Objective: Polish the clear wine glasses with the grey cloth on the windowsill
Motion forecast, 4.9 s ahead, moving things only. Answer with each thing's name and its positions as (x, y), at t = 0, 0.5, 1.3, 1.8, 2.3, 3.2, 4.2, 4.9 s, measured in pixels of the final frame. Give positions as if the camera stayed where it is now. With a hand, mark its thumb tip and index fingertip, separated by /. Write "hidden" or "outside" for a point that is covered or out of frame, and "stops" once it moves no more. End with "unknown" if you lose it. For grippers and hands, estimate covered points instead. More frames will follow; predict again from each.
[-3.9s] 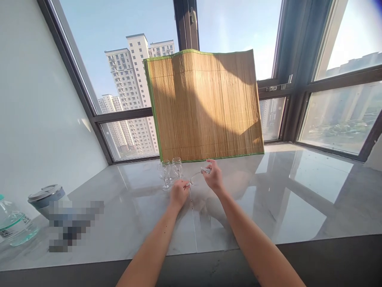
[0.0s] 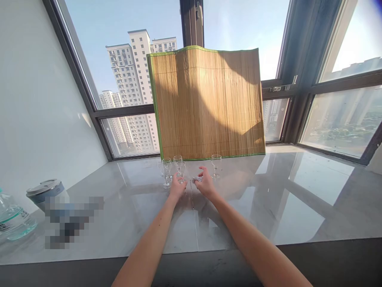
small grey cloth: (196, 181) (197, 179) (206, 175) (205, 177) (197, 186) (195, 185) (200, 183) (198, 183)
clear wine glass: (180, 171) (190, 175) (196, 178) (195, 175) (187, 174) (194, 177) (202, 169) (202, 165)
clear wine glass: (165, 175) (165, 175) (165, 175) (165, 175) (165, 175) (165, 175) (165, 172) (175, 172)
left hand: (187, 181)/(179, 173) (188, 181)/(188, 182) (184, 184)/(189, 181) (186, 182)/(188, 180) (191, 181)/(191, 183) (191, 182)/(192, 180) (169, 179)/(161, 176) (178, 180)/(176, 176)
right hand: (196, 181)/(198, 169) (196, 180)/(198, 168) (204, 176)/(206, 167) (203, 172)/(205, 165) (195, 184)/(197, 172) (196, 184)/(195, 174) (202, 184)/(201, 178) (201, 184)/(199, 174)

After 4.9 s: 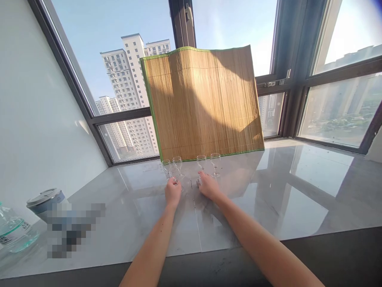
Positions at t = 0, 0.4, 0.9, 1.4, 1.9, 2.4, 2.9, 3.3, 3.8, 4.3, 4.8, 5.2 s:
small grey cloth: (199, 183) (194, 180) (200, 174) (197, 182) (203, 176) (194, 185) (195, 188) (206, 184) (216, 176) (216, 176) (221, 178) (209, 179)
clear wine glass: (175, 173) (186, 176) (190, 181) (187, 181) (182, 171) (183, 174) (194, 181) (209, 171) (215, 168) stops
left hand: (179, 182)/(176, 178) (184, 184)/(186, 186) (180, 186)/(187, 182) (178, 186)/(185, 181) (184, 180)/(184, 185) (189, 179)/(189, 183) (191, 183)/(193, 183) (173, 180)/(175, 178) (168, 176)/(158, 173) (171, 176)/(163, 172) (171, 177)/(166, 173) (172, 179)/(167, 173)
right hand: (202, 184)/(199, 174) (197, 185)/(195, 169) (202, 178)/(200, 165) (197, 183)/(195, 169) (199, 175)/(204, 165) (194, 187)/(195, 171) (194, 190)/(193, 176) (205, 182)/(209, 173) (216, 178)/(223, 170) (218, 179)/(224, 171) (220, 178)/(230, 168) (209, 182)/(211, 171)

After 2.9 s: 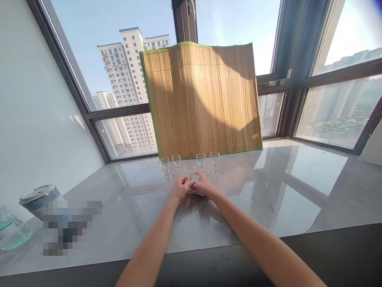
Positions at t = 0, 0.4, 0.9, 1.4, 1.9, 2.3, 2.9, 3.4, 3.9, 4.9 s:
small grey cloth: (194, 186) (204, 183) (215, 175) (215, 174) (221, 176) (208, 177) (204, 177) (194, 180) (201, 178) (195, 185)
clear wine glass: (193, 179) (209, 170) (215, 166) stops
clear wine glass: (165, 167) (165, 167) (165, 167) (164, 166) (165, 167) (165, 168) (171, 169) (186, 173) (190, 178) (186, 171)
left hand: (190, 181)/(192, 181) (171, 178)/(173, 176) (166, 174)/(156, 170) (169, 174)/(161, 170) (169, 175)/(165, 171) (171, 176)/(166, 171) (176, 177)/(176, 176) (186, 180)/(190, 180) (179, 179)/(185, 177) (192, 179)/(191, 184)
right hand: (193, 188)/(192, 174) (204, 180)/(208, 171) (215, 176)/(222, 168) (217, 177)/(222, 169) (219, 177)/(229, 167) (208, 180)/(210, 169) (205, 181)/(206, 167) (198, 182)/(192, 171) (203, 180)/(201, 169) (194, 186)/(199, 169)

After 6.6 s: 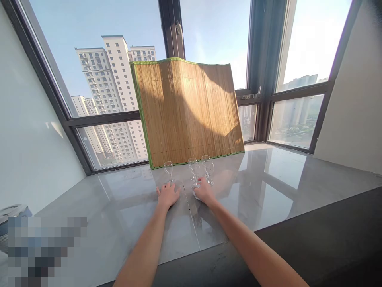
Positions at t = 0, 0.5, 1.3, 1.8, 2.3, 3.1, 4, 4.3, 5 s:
small grey cloth: (196, 189) (191, 191) (189, 196) (189, 193) (191, 187) (199, 185) (191, 192) (192, 189) (205, 189)
clear wine glass: (169, 171) (169, 171) (172, 176) (181, 177) (186, 186) (188, 183) (185, 180) (189, 181) (201, 181)
left hand: (180, 188)/(177, 187) (170, 182)/(162, 177) (176, 183)/(175, 182) (177, 183)/(178, 180) (178, 187)/(184, 187) (179, 187)/(182, 186) (190, 188)/(189, 187) (191, 187)/(192, 185) (181, 181)/(185, 181)
right hand: (198, 191)/(197, 182) (194, 195)/(189, 182) (190, 194)/(187, 183) (192, 196)/(190, 182) (193, 188)/(189, 176) (194, 180)/(198, 171) (190, 192)/(191, 180) (190, 191)/(192, 179) (203, 189)/(205, 178)

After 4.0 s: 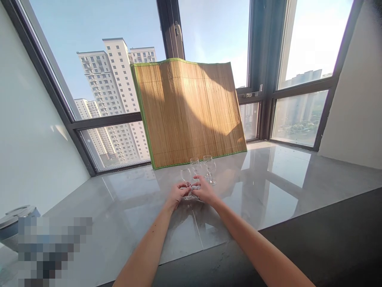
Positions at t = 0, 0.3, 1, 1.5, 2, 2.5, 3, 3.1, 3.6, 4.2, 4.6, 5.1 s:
small grey cloth: (193, 191) (194, 188) (207, 188) (217, 181) (230, 175) stops
clear wine glass: (196, 171) (196, 171) (196, 171) (196, 171) (196, 171) (196, 171) (196, 171) (196, 171) (196, 171) (196, 171) (200, 173) (184, 174)
clear wine glass: (187, 179) (190, 181) (203, 180) (200, 182) (194, 180) (170, 175) (166, 179) (166, 178) (168, 175) (167, 172) stops
left hand: (192, 188)/(191, 186) (193, 186)/(194, 185) (183, 181)/(187, 181) (188, 185)/(190, 187) (210, 203)/(209, 189) (182, 185)/(178, 182) (181, 189)/(174, 189) (181, 190)/(174, 190) (181, 189)/(174, 188) (182, 185)/(178, 182) (206, 193)/(205, 184) (198, 190)/(191, 189)
right hand: (192, 192)/(193, 179) (192, 191)/(194, 179) (205, 188)/(206, 177) (215, 183)/(217, 174) (229, 176)/(231, 170) stops

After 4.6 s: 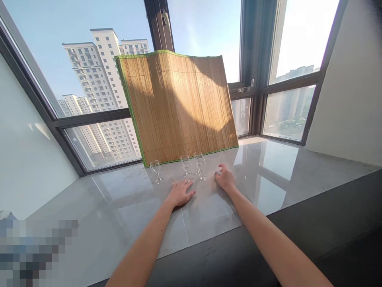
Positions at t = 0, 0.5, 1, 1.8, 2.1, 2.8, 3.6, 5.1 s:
small grey cloth: (218, 174) (218, 173) (218, 173) (199, 182) (198, 186) (205, 181) (206, 181) (177, 181)
clear wine glass: (201, 168) (201, 168) (201, 168) (192, 173) (181, 176) (156, 180) (155, 183) (157, 185)
clear wine glass: (187, 171) (171, 173) (155, 175) stops
left hand: (195, 191)/(194, 181) (186, 188)/(181, 186) (167, 189)/(161, 186) (193, 191)/(193, 183) (196, 195)/(194, 184) (169, 200)/(164, 198) (159, 208)/(160, 197) (162, 195)/(151, 178)
right hand: (218, 174)/(219, 167) (218, 174)/(219, 167) (218, 173)/(219, 167) (204, 186)/(199, 172) (201, 189)/(194, 177) (206, 180)/(203, 175) (206, 179)/(204, 175) (175, 177)/(174, 172)

